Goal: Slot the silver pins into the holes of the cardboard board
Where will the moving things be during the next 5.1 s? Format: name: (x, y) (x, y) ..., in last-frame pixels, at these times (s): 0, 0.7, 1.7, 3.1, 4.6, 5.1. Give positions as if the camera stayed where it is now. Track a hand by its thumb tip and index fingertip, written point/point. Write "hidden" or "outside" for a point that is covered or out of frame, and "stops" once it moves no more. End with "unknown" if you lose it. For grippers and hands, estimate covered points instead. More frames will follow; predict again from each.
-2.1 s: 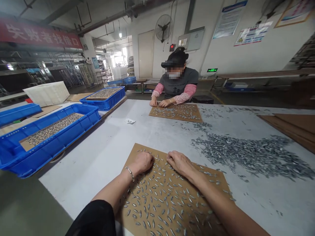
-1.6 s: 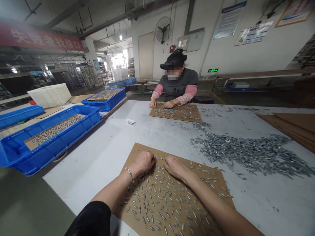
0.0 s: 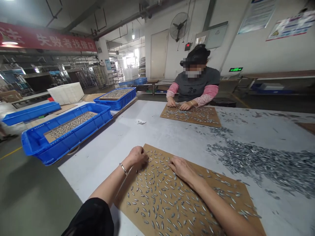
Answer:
right hand: (170, 163)/(170, 166) (183, 172)/(182, 177) (175, 171)/(177, 175) (178, 175)/(181, 181) (183, 164)/(184, 168) (178, 166)/(176, 168)

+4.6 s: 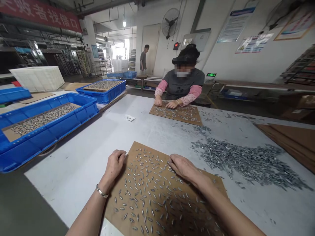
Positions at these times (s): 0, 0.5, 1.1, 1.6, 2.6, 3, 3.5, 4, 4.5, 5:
silver pin: hidden hidden hidden hidden (156, 152) (156, 151) (164, 154) (158, 155) (164, 155) hidden
right hand: (170, 162)/(170, 165) (166, 164)/(164, 166) (170, 162)/(169, 167) (169, 165)/(168, 168) (157, 155)/(156, 156) (156, 154)/(155, 155) (165, 155)/(164, 157) (159, 155)/(161, 159) (164, 154)/(165, 157) (168, 160)/(170, 165)

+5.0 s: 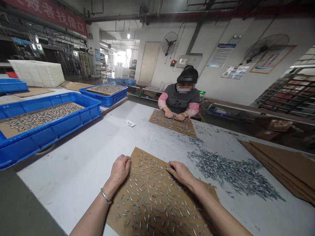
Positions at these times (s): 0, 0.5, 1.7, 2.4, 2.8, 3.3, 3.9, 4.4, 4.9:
right hand: (169, 168)/(170, 172) (167, 171)/(166, 174) (175, 183)/(174, 186) (174, 185)/(177, 192) (174, 179)/(174, 182) (171, 175)/(172, 181) (173, 173)/(172, 175) (167, 165)/(164, 167) (170, 172)/(172, 177)

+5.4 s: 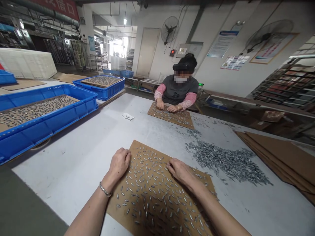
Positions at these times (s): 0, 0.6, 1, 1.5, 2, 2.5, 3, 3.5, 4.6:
left hand: (129, 153)/(132, 155) (128, 152)/(131, 153) (151, 154)/(153, 156) (168, 164)/(167, 164) (167, 164)/(165, 164) (168, 166)/(164, 167) (166, 170)/(164, 171) (158, 158)/(157, 162) (169, 167)/(167, 169)
right hand: (169, 164)/(170, 168) (170, 162)/(169, 164) (188, 172)/(186, 174) (182, 168)/(182, 173) (182, 169)/(175, 170) (182, 172)/(182, 177) (173, 170)/(172, 174) (183, 168)/(183, 173) (175, 169)/(174, 173)

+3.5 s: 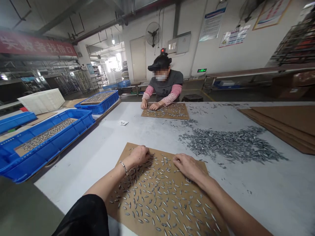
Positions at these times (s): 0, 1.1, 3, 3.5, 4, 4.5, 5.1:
left hand: (147, 156)/(147, 160) (160, 163)/(159, 165) (158, 159)/(157, 162) (159, 155)/(160, 155) (160, 153)/(158, 152) (157, 153)/(157, 155) (156, 148)/(156, 152)
right hand: (173, 161)/(174, 167) (167, 164)/(167, 168) (182, 171)/(181, 176) (170, 162)/(171, 166) (168, 157)/(167, 159) (167, 155)/(163, 155) (170, 154)/(168, 154)

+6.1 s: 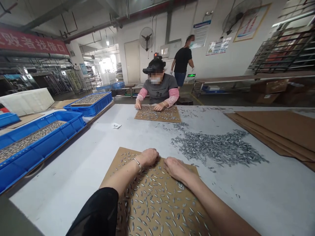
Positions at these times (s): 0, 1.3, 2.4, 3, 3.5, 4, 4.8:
left hand: (156, 159)/(156, 158) (157, 164)/(156, 163) (170, 174)/(169, 176) (171, 170)/(172, 173) (170, 164)/(170, 169) unknown

